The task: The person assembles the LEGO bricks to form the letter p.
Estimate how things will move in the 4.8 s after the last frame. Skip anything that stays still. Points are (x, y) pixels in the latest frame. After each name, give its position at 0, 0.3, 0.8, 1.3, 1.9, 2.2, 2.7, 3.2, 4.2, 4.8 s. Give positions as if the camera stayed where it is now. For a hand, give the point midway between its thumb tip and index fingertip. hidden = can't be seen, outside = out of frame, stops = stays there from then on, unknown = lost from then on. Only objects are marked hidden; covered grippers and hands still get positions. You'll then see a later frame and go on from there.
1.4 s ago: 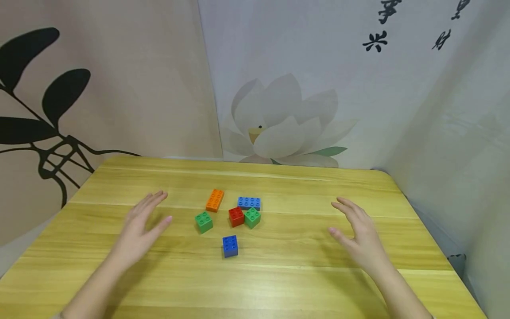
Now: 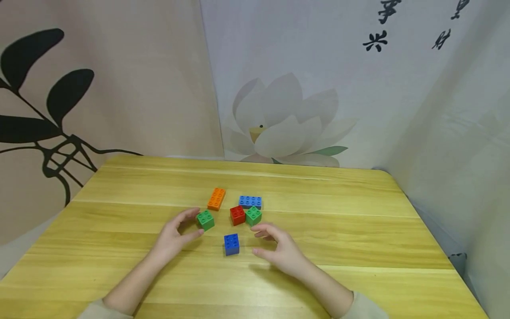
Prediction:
dark blue square brick: (231, 245) (231, 245) (231, 245) (231, 245) (235, 243) (245, 243) (266, 241) (285, 242) (301, 248) (302, 251)
green square brick: (206, 220) (206, 220) (205, 220) (205, 220) (205, 220) (206, 219) (216, 221) (234, 226) (267, 237) (284, 238)
left hand: (197, 220) (198, 219) (200, 220) (199, 219) (199, 219) (200, 219) (210, 221) (227, 227) (262, 236) (278, 237)
right hand: (247, 239) (238, 241) (229, 242) (229, 242) (233, 240) (243, 239) (265, 240) (283, 241) (299, 248) (300, 250)

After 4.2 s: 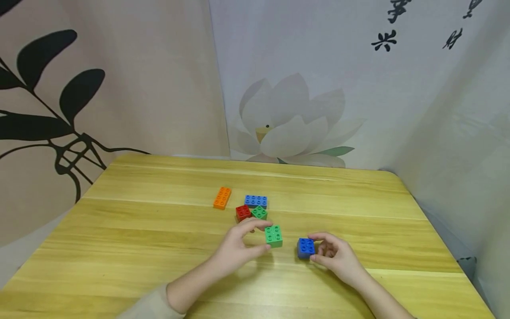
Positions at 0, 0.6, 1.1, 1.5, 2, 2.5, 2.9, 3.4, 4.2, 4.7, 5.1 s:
dark blue square brick: (306, 248) (307, 251) (307, 252) (307, 253) (307, 256) stops
green square brick: (273, 236) (289, 238) (294, 235) (300, 234) (309, 238) (310, 242) stops
left hand: (268, 235) (284, 237) (288, 234) (294, 234) (302, 237) (304, 240) (304, 243) (305, 244) (305, 243) (303, 236) (290, 228)

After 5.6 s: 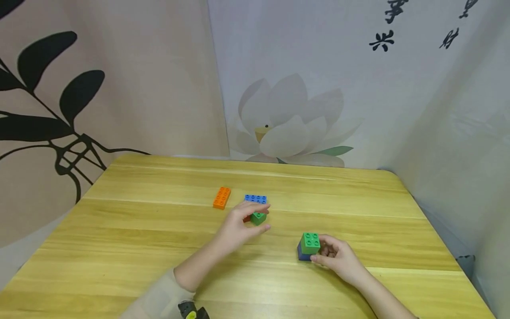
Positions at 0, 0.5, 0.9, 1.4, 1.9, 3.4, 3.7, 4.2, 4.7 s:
orange rectangular brick: (222, 198) (222, 198) (222, 198) (222, 198) (223, 197) (224, 197) (226, 194) (232, 190) (246, 193)
left hand: (266, 216) (241, 208) (227, 201) (221, 198) (220, 198) (218, 198) (219, 195) (225, 192) (238, 195)

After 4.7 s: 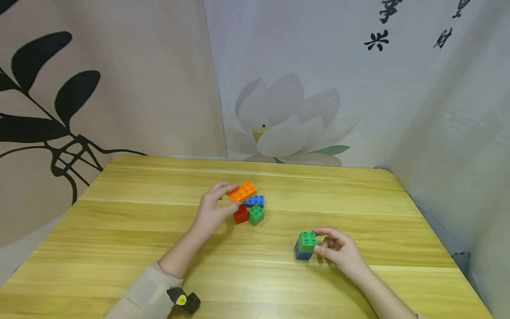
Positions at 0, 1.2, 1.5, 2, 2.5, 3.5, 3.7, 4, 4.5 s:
orange rectangular brick: (242, 192) (283, 212) (295, 217) (308, 222) (316, 230) (317, 236) stops
left hand: (235, 195) (275, 214) (286, 218) (298, 223) (305, 230) (307, 235) stops

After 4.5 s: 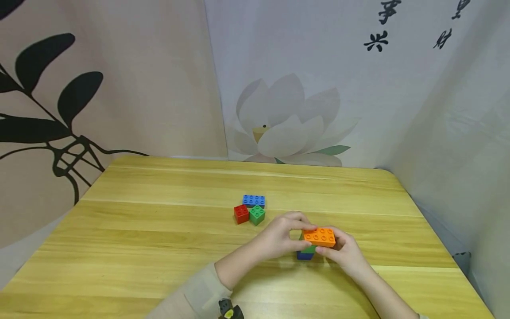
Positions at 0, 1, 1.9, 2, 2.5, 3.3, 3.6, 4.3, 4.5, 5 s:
left hand: (309, 237) (310, 237) (310, 237) (310, 237) (311, 239) (311, 238) (311, 238) (311, 237) (308, 233) (273, 214)
right hand: (311, 239) (311, 240) (311, 239) (311, 240) (311, 239) (313, 239) (317, 237) (323, 237) stops

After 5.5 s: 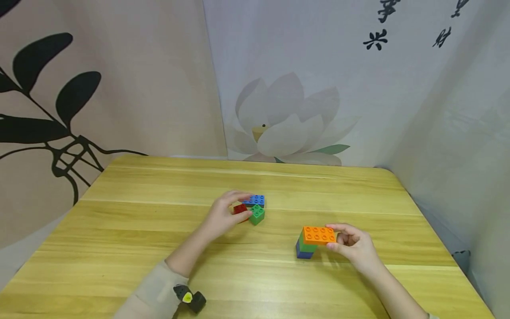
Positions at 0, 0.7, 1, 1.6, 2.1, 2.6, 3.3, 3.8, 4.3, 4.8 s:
red square brick: (240, 209) (240, 209) (240, 211) (241, 213) (241, 210) (243, 207) (256, 210) (271, 218) (287, 221) (302, 221)
left hand: (248, 204) (240, 208) (239, 210) (238, 211) (238, 209) (241, 205) (255, 209) (270, 217) (288, 219) (302, 220)

